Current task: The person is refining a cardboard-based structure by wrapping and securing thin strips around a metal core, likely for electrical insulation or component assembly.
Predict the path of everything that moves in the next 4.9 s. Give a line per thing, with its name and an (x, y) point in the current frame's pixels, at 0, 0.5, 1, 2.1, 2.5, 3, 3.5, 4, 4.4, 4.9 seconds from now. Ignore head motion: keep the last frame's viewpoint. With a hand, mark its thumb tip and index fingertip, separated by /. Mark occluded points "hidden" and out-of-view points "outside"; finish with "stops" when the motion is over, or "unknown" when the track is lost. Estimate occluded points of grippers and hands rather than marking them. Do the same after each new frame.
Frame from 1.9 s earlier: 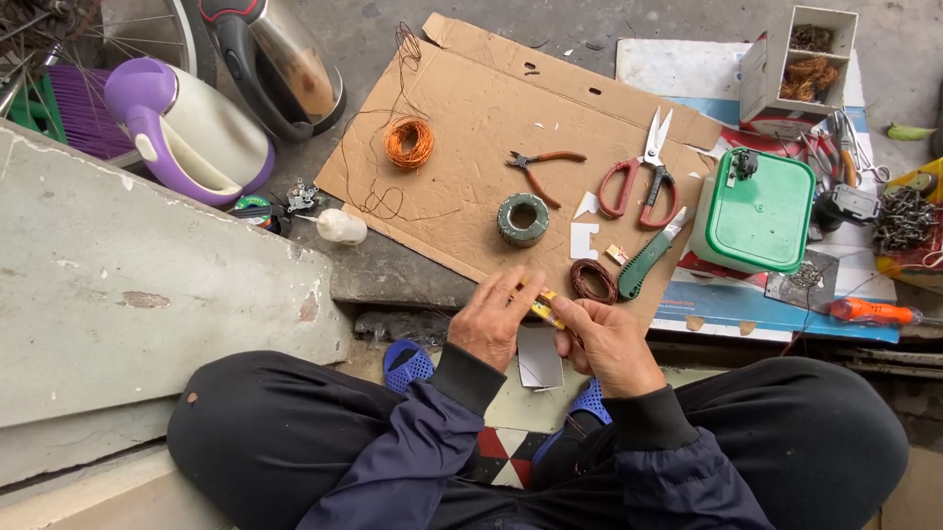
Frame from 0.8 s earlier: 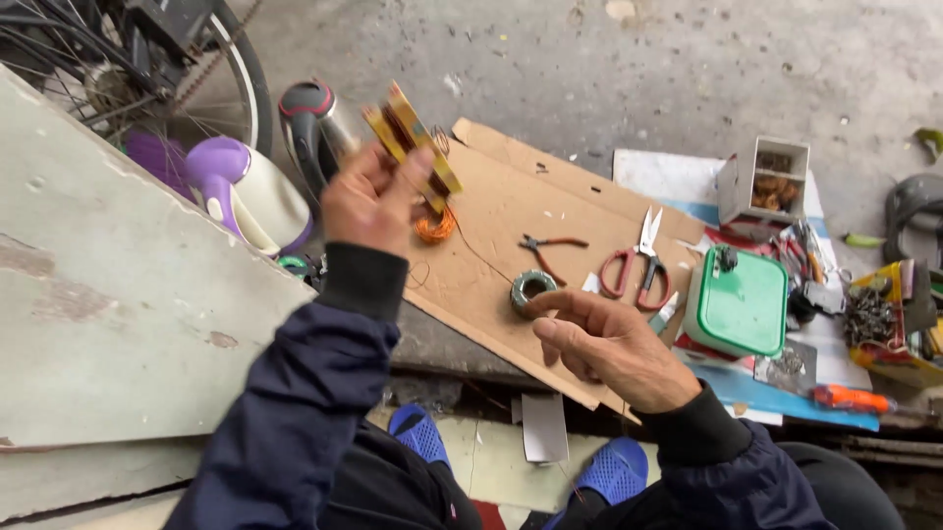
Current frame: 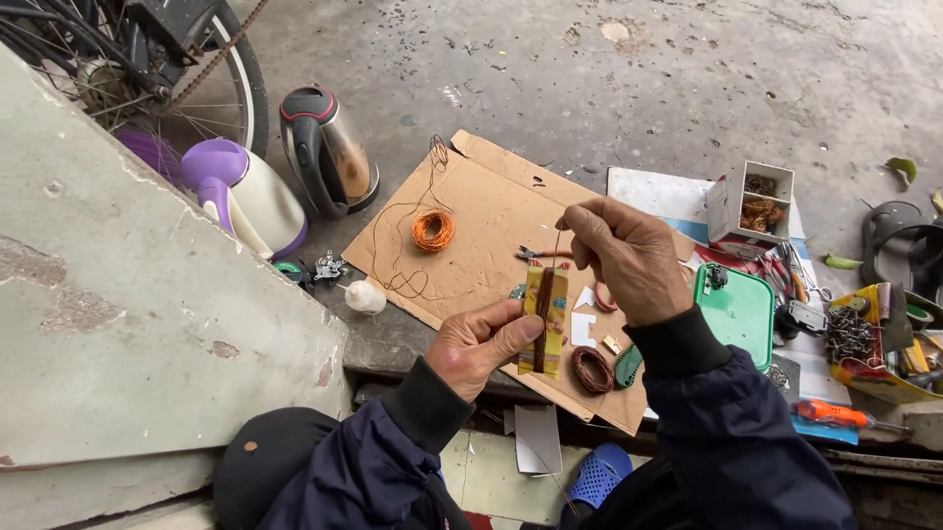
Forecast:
yellow cardboard winding shuttle: (544, 319) (521, 294) (509, 278) (492, 271) (540, 349) (508, 315) (511, 345) (514, 359) (473, 306) (515, 366)
thin copper wire strand: (556, 247) (537, 339) (522, 355) (511, 346) (553, 289) (528, 364) (531, 300) (530, 299) (495, 384) (522, 304)
left hand: (532, 322)/(548, 307) (511, 290)/(509, 298) (503, 281)/(497, 290) (483, 279)/(480, 279) (532, 357)/(530, 355) (494, 312)/(495, 320) (503, 345)/(500, 349) (499, 361)/(499, 358) (466, 311)/(463, 316) (498, 367)/(502, 363)
right hand: (575, 208)/(560, 224) (545, 326)/(537, 350) (532, 403)/(516, 397) (519, 381)/(513, 400) (565, 282)/(563, 286) (527, 346)/(527, 381) (542, 316)/(543, 316) (539, 316)/(533, 297) (513, 415)/(510, 422) (533, 304)/(525, 311)

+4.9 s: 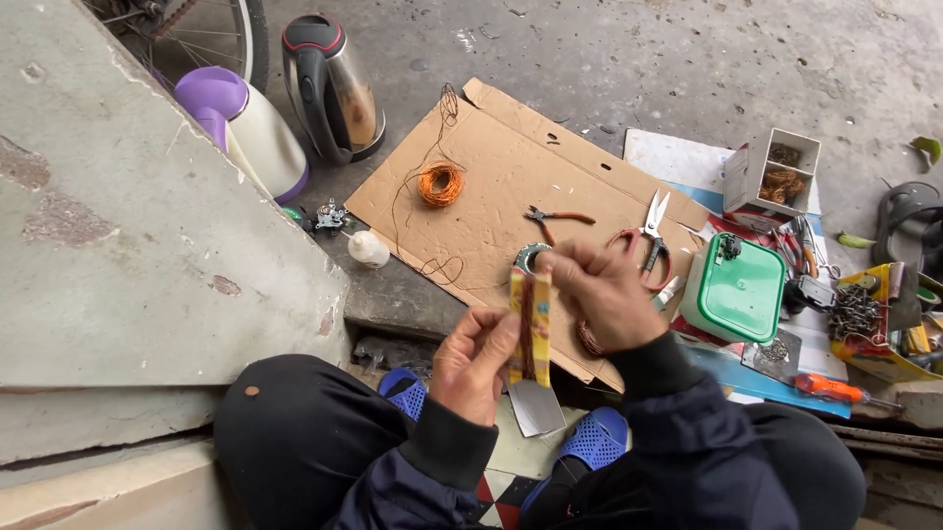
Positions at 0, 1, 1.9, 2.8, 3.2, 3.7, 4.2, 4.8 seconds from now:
yellow cardboard winding shuttle: (529, 327) (541, 333) (549, 330) (509, 282) (527, 315) (489, 257) (537, 321) (484, 268)
thin copper wire strand: (533, 265) (539, 271) (559, 279) (538, 313) (539, 256) (514, 325) (541, 255) (512, 347)
left hand: (512, 327)/(515, 324) (528, 339)/(527, 332) (543, 335)/(537, 339) (497, 285)/(499, 291) (515, 321)/(514, 317) (476, 260)/(475, 264) (523, 325)/(522, 323) (473, 270)/(472, 279)
right hand: (551, 264)/(541, 272) (544, 261)/(539, 259) (571, 288)/(565, 286) (572, 302)/(564, 306) (547, 268)/(525, 267) (534, 371)/(526, 371) (549, 247)/(545, 257) (547, 379)/(539, 401)

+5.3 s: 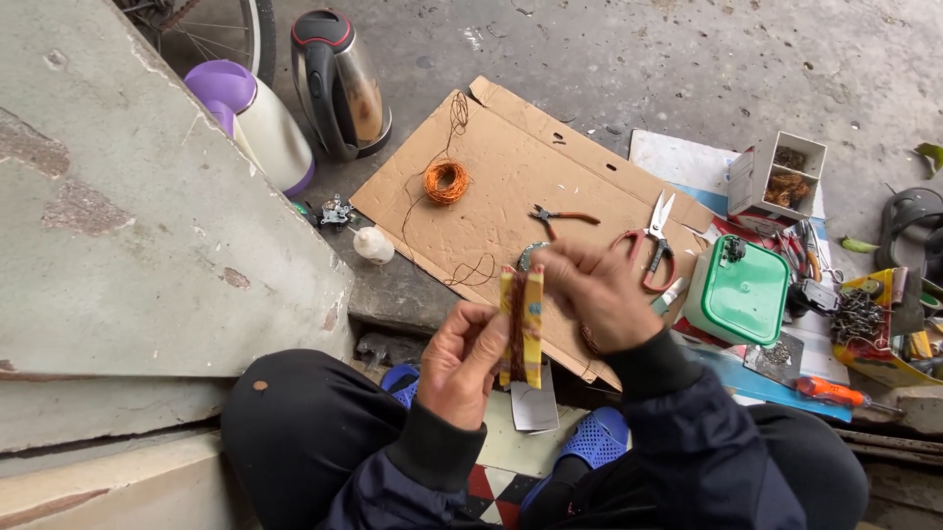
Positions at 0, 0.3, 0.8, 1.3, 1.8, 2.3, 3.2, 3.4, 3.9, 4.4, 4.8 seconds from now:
yellow cardboard winding shuttle: (520, 327) (512, 288) (519, 318) (492, 278) (513, 312) (502, 278) (484, 269) (493, 275) (516, 344) (501, 345) (551, 281)
thin copper wire strand: (530, 265) (518, 339) (538, 261) (498, 329) (529, 256) (508, 331) (503, 329) (509, 327) (524, 297) (514, 299) (578, 241)
left hand: (501, 329)/(504, 328) (496, 293)/(500, 292) (508, 322)/(507, 329) (480, 282)/(482, 282) (504, 317)/(503, 316) (487, 283)/(489, 276) (468, 270)/(470, 273) (479, 276)/(481, 280) (508, 333)/(509, 344) (519, 324)/(511, 302) (580, 260)/(568, 261)
right hand: (544, 261)/(530, 267) (529, 342)/(512, 339) (558, 254)/(557, 272) (506, 339)/(495, 344) (543, 253)/(547, 257) (520, 340)/(505, 334) (526, 369)/(516, 357) (531, 349)/(525, 335) (536, 298)/(538, 289) (521, 295)/(533, 314) (594, 231)/(601, 260)

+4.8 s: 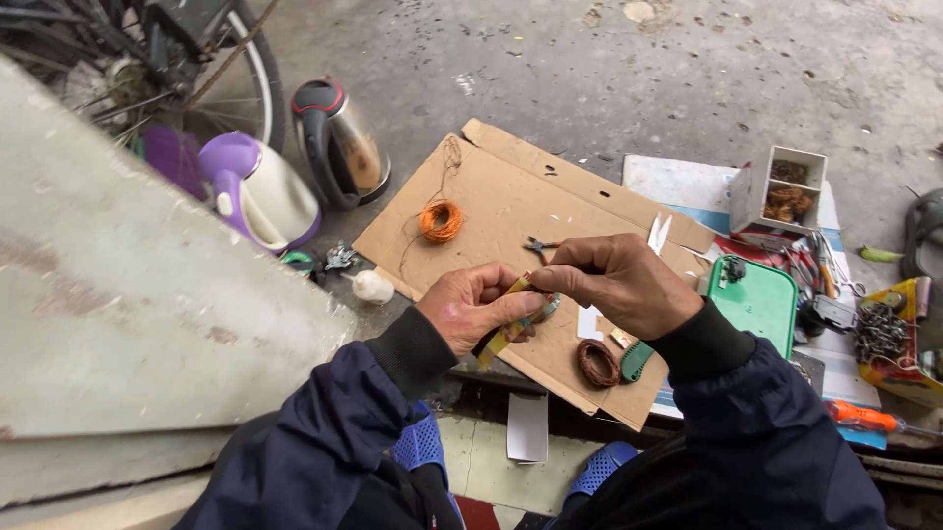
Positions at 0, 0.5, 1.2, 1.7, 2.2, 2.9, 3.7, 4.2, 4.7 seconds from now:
yellow cardboard winding shuttle: (511, 319) (537, 295) (518, 282) (510, 286) (509, 302) (493, 319) (506, 344) (507, 358) (521, 326)
red-handled scissors: (656, 236) (656, 236) (656, 236) (656, 236) (656, 236) (656, 236) (656, 236) (656, 236) (648, 257)
thin copper wire strand: (530, 281) (584, 264) (545, 256) (549, 252) (551, 249) (544, 256) (587, 247) (568, 254) (571, 222)
left hand: (535, 299)/(530, 299) (568, 274)/(571, 276) (527, 258)/(534, 255) (531, 280)/(536, 281) (532, 293)/(533, 299) (517, 291)/(522, 295) (527, 323)/(529, 332) (517, 313)/(522, 321) (528, 290)/(530, 296)
right hand: (538, 273)/(550, 299) (599, 248)/(601, 267) (565, 253)/(546, 277) (564, 239)/(552, 253) (564, 237)/(548, 248) (555, 244)/(540, 254) (648, 171)/(636, 179) (644, 213)/(639, 226) (638, 277)/(661, 284)

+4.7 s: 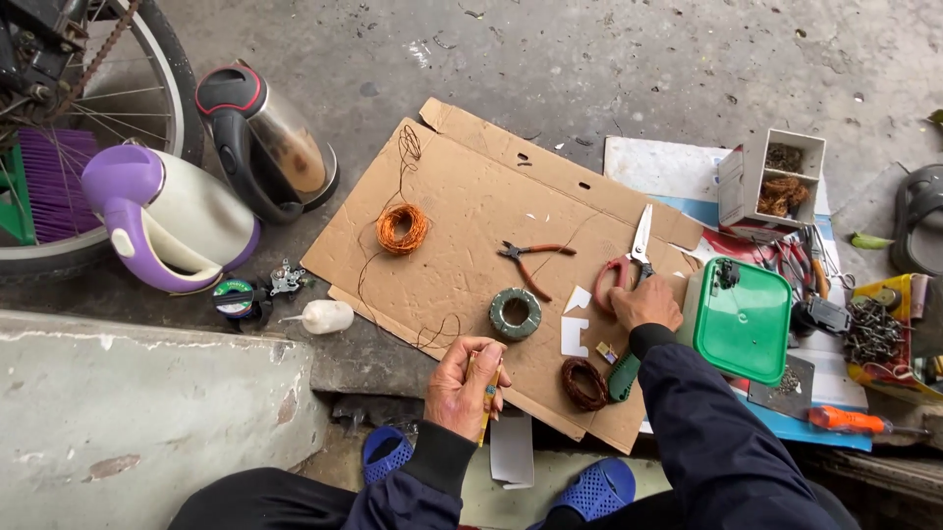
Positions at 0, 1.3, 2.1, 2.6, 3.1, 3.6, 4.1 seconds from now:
yellow cardboard winding shuttle: (488, 397) (479, 438) (485, 468) (490, 465) (496, 455) (496, 448) (497, 445)
red-handled scissors: (629, 268) (598, 458) (585, 457) (586, 439) (585, 431) (584, 423) (581, 419)
thin copper wire strand: (545, 265) (557, 358) (539, 376) (543, 374) (546, 369) stops
left hand: (495, 353)/(498, 356) (510, 417)/(510, 420) (503, 416)/(512, 415) (513, 411)/(518, 413) (521, 399)/(526, 401) stops
right hand: (618, 290)/(643, 296) (591, 446)/(566, 463) (580, 454)/(557, 473) (574, 447)/(561, 464) (580, 433)/(560, 451) stops

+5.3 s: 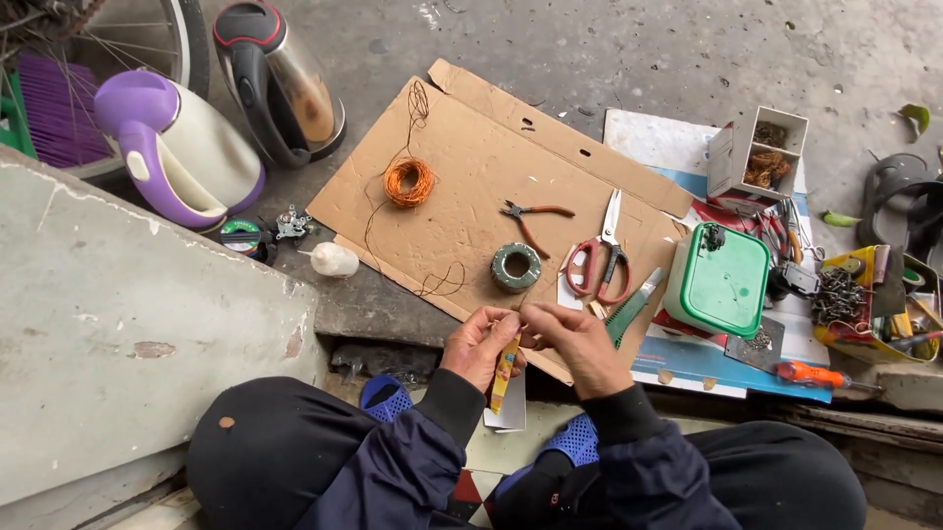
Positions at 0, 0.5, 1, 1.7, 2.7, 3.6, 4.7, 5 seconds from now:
yellow cardboard winding shuttle: (504, 371) (493, 383) (500, 358) (500, 338) (609, 336) (596, 396) (630, 494) (611, 497)
green toroidal metal core: (514, 266) (514, 266) (514, 266) (514, 266) (514, 266) (521, 271) (501, 293) (506, 303)
thin copper wire strand: (528, 297) (519, 336) (546, 343) (581, 322) (631, 285) (601, 326) (599, 384) (581, 393)
left hand: (514, 318)/(515, 321) (497, 348)/(501, 321) (477, 339)/(477, 332) (473, 332)/(468, 331) (556, 326)/(544, 316) (529, 294)/(523, 279) (471, 281)/(479, 274) (473, 290)/(488, 284)
right hand: (526, 311)/(521, 307) (522, 317)/(519, 320) (583, 307)/(570, 310) (668, 289)/(653, 284) (646, 285)/(625, 281) (608, 334)/(584, 334) (615, 412)/(581, 410) (588, 415)/(560, 418)

